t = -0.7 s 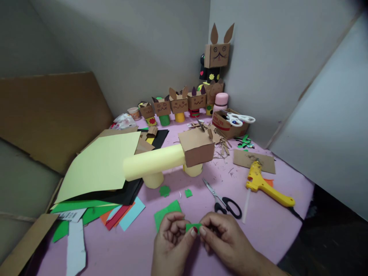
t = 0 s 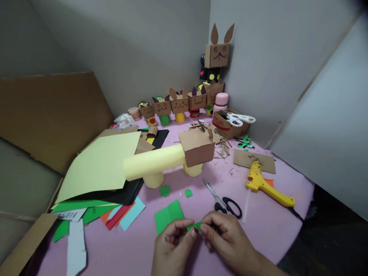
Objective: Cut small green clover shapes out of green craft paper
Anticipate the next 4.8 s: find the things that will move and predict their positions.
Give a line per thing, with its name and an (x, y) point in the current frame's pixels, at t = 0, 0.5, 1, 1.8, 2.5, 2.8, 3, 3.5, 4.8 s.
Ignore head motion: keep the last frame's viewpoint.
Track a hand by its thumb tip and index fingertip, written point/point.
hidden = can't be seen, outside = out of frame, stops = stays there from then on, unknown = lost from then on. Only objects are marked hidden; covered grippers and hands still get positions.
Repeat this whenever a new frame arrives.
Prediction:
small green paper piece: (194, 227) (195, 227) (196, 226) (193, 232) (199, 235) (195, 226) (194, 226) (207, 235) (199, 222)
left hand: (199, 228)/(193, 225) (199, 229)/(197, 233) (198, 227)/(195, 230) (184, 220)/(183, 216) (195, 226)/(199, 252) (193, 223)/(196, 243) (196, 228)/(195, 247) (207, 238)/(210, 252) (204, 229)/(204, 246)
right hand: (201, 227)/(203, 239) (202, 227)/(203, 239) (199, 229)/(202, 238) (197, 233)/(203, 241) (197, 232)/(203, 245) (198, 229)/(202, 242) (198, 230)/(202, 241) (202, 222)/(208, 232) (201, 222)/(204, 234)

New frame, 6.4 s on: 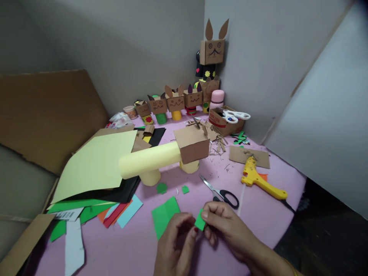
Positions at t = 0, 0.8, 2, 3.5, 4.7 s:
left hand: (193, 227)/(193, 222) (195, 245)/(203, 242) (191, 234)/(197, 234) (195, 228)/(190, 231) (200, 223)/(202, 237)
right hand: (199, 210)/(204, 226) (197, 220)/(203, 231) (197, 222)/(203, 234) (197, 224)/(204, 236) (197, 212)/(203, 225)

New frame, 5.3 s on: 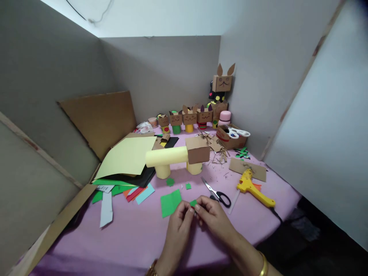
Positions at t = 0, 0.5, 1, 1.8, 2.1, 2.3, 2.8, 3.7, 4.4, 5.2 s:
small green paper piece: (193, 204) (189, 205) (185, 210) (192, 220) (192, 220) (192, 220) (189, 213) (191, 216) (186, 221) hidden
larger creased green paper rectangle: (171, 203) (171, 203) (171, 203) (171, 203) (171, 203) (171, 203) (171, 203) (171, 203) (175, 205) (193, 210)
left hand: (195, 207)/(195, 216) (191, 208)/(189, 213) (190, 212)/(186, 215) (191, 213)/(192, 224) (189, 213)/(191, 224) (190, 213)/(191, 225) (193, 209)/(194, 218) (187, 212)/(189, 223) (170, 202)/(169, 198) (181, 210)/(188, 212)
right hand: (193, 203)/(197, 214) (190, 210)/(195, 220) (187, 214)/(190, 222) (191, 212)/(194, 223) (192, 214)/(196, 225) (192, 216)/(196, 228) (196, 210)/(198, 222) (192, 214)/(197, 228) (193, 207)/(193, 203) (196, 202)/(200, 209)

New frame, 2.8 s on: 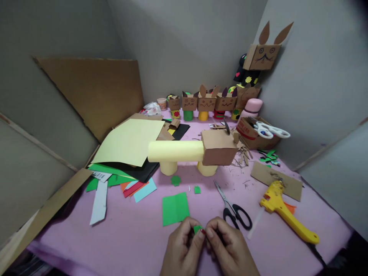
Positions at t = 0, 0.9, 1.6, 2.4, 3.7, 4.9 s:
small green paper piece: (198, 229) (200, 234) (192, 239) hidden hidden (192, 238)
larger creased green paper rectangle: (175, 209) (175, 209) (180, 212) (204, 229) (199, 227) (177, 213)
left hand: (206, 231)/(204, 239) (196, 231)/(197, 245) (174, 209)/(173, 203) (189, 227)/(197, 234) (192, 219)/(200, 219) (176, 219)/(179, 203)
right hand: (208, 230)/(208, 244) (203, 236)/(206, 253) (204, 224)/(204, 215) (209, 221)/(214, 230) (212, 218)/(202, 215) (196, 242)/(196, 241)

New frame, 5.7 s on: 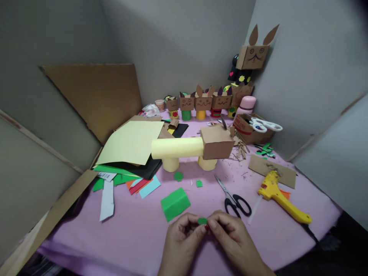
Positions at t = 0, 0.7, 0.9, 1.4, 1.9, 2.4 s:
small green paper piece: (202, 221) (205, 229) (205, 228) (206, 218) (207, 221) (205, 222)
left hand: (208, 225)/(205, 226) (209, 232)/(206, 219) (209, 225)/(209, 222) (201, 222)/(204, 237) (204, 231)/(208, 232) (203, 225)/(202, 233)
right hand: (208, 223)/(207, 236) (207, 226)/(201, 220) (208, 222)/(210, 228) (204, 222)/(206, 225) (205, 219)/(208, 226) (205, 225)/(206, 232)

